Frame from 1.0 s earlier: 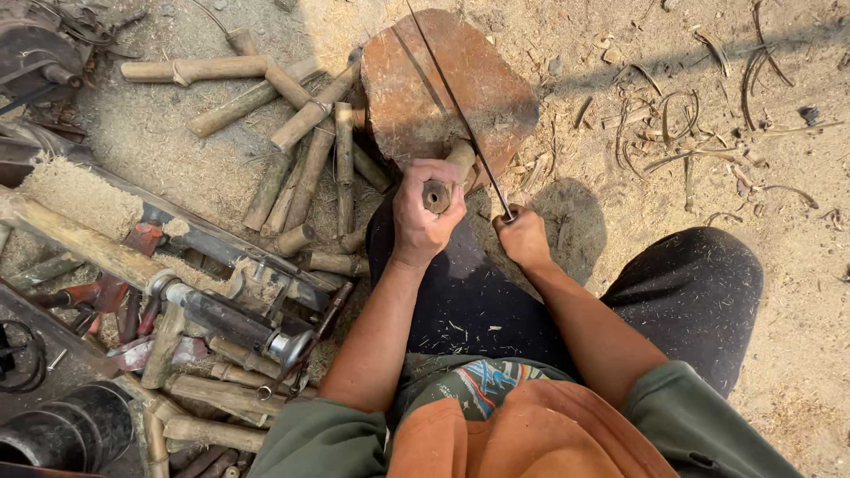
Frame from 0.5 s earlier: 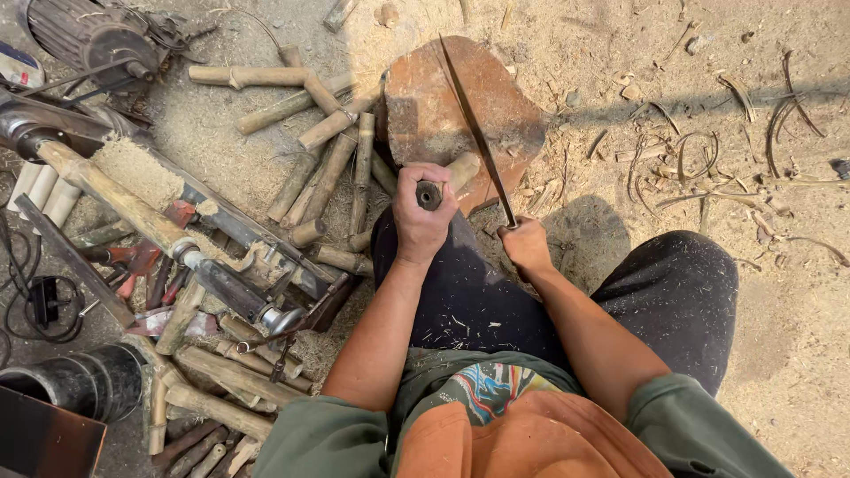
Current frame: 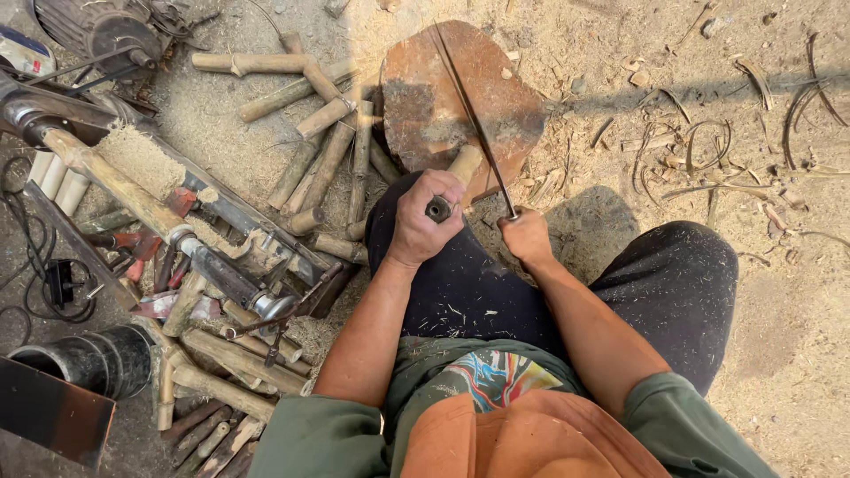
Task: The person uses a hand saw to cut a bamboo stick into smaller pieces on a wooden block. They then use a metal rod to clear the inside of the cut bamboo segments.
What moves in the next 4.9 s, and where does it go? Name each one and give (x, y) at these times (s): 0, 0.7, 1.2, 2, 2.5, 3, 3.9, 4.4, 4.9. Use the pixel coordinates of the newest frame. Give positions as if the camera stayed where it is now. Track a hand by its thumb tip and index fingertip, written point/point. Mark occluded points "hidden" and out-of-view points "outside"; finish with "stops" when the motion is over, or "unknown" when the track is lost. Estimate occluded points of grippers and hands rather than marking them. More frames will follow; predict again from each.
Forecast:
long machete: (477, 127) (479, 97) (474, 121) (480, 119) (485, 121) (460, 126) (461, 127) (441, 137) (468, 141)
short hollow bamboo segment: (456, 179) (463, 179) (459, 181) (460, 186) (453, 183) (453, 188) (437, 189) (319, 215) (188, 325)
left hand: (460, 213)/(450, 201) (462, 227)/(457, 219) (458, 222)/(452, 205) (463, 223)/(464, 202) (459, 228)/(459, 221) (454, 237)/(459, 231) (447, 230)/(443, 227) (265, 279)/(281, 263) (285, 313)/(293, 268)
right hand: (499, 223)/(506, 225) (502, 210)/(509, 215) (499, 220)/(503, 221) (495, 215)/(506, 217) (507, 214)/(513, 214) (501, 214)/(508, 211) (495, 219)/(502, 223) (482, 243)/(485, 246) (491, 232)/(496, 235)

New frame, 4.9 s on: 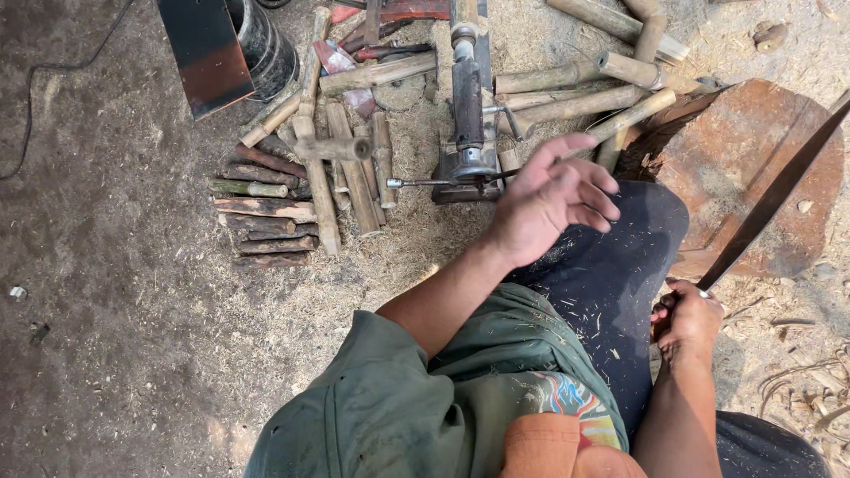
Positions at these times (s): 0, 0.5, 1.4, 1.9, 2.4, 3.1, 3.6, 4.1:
long machete: (773, 197) (784, 197) (791, 197) outside outside outside outside (843, 154)
greenish bamboo segment with node: (614, 126) (620, 113) (775, 64) (811, 167) (847, 165) outside outside (838, 179)
left hand: (558, 179)/(592, 148) (636, 134)/(615, 120) (773, 113)/(763, 73) outside/(842, 146) outside outside outside outside
right hand: (675, 282)/(675, 288) (680, 271)/(673, 274) (695, 269)/(690, 273) (770, 281)/(763, 296) (744, 273)/(753, 276) (746, 274)/(760, 270) (757, 270)/(776, 264) (739, 272)/(735, 272)

